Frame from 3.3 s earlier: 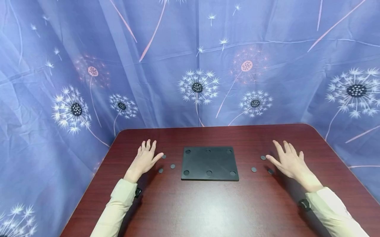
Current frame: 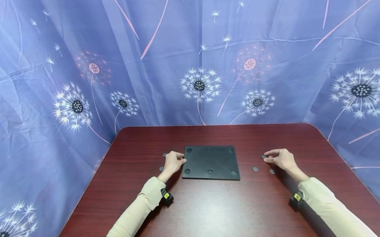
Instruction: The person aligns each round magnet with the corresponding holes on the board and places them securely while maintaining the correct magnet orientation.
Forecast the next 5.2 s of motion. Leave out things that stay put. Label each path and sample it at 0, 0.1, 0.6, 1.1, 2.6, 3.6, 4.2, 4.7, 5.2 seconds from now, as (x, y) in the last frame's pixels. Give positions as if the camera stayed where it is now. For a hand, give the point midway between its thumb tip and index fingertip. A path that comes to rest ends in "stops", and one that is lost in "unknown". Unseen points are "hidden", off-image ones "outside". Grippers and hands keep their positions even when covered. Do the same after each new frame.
round dark gray magnet: (264, 157) (264, 157) (264, 157) (262, 156) (241, 146) (227, 145) (217, 147) (209, 148) (201, 149)
right hand: (266, 158) (266, 158) (266, 158) (265, 154) (244, 147) (229, 146) (218, 147) (210, 148) (203, 149)

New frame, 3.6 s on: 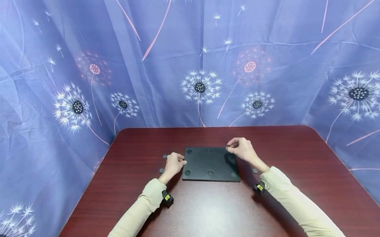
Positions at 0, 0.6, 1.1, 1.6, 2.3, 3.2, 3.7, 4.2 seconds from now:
round dark gray magnet: (227, 147) (217, 148) (209, 149) (201, 150) (197, 151) (194, 150) (192, 150) (191, 151)
right hand: (229, 147) (219, 149) (211, 150) (203, 151) (199, 152) (196, 151) stops

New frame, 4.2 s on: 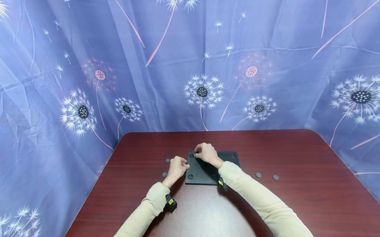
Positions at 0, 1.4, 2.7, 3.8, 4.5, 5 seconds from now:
right hand: (196, 154) (198, 153) (225, 150) (246, 159) (256, 166) (262, 166)

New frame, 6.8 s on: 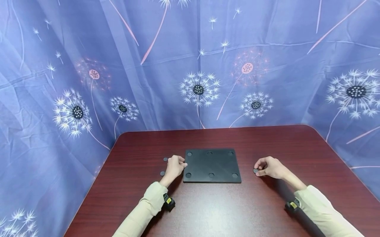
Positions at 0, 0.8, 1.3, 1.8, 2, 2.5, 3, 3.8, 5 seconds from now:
round dark gray magnet: (256, 170) (251, 161) (249, 157) (243, 155) (241, 154) (233, 152) (225, 152) (214, 153) (209, 154)
right hand: (257, 173) (253, 162) (251, 158) (245, 156) (242, 155) (235, 153) (227, 153) (216, 154) (211, 155)

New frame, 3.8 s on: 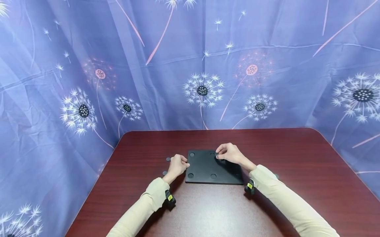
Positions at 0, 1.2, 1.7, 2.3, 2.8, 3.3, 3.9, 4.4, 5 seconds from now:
right hand: (218, 155) (214, 156) (214, 155) (216, 154) (223, 152) (231, 153) (243, 158) (248, 161) (258, 166)

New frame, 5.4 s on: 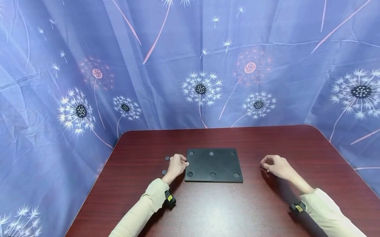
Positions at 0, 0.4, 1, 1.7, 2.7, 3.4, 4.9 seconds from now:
round dark gray magnet: (275, 173) (275, 173) (275, 173) (275, 173) (270, 169) (261, 163) (244, 153)
right hand: (264, 165) (268, 165) (274, 169) (275, 174) (271, 168) (262, 163) (245, 153)

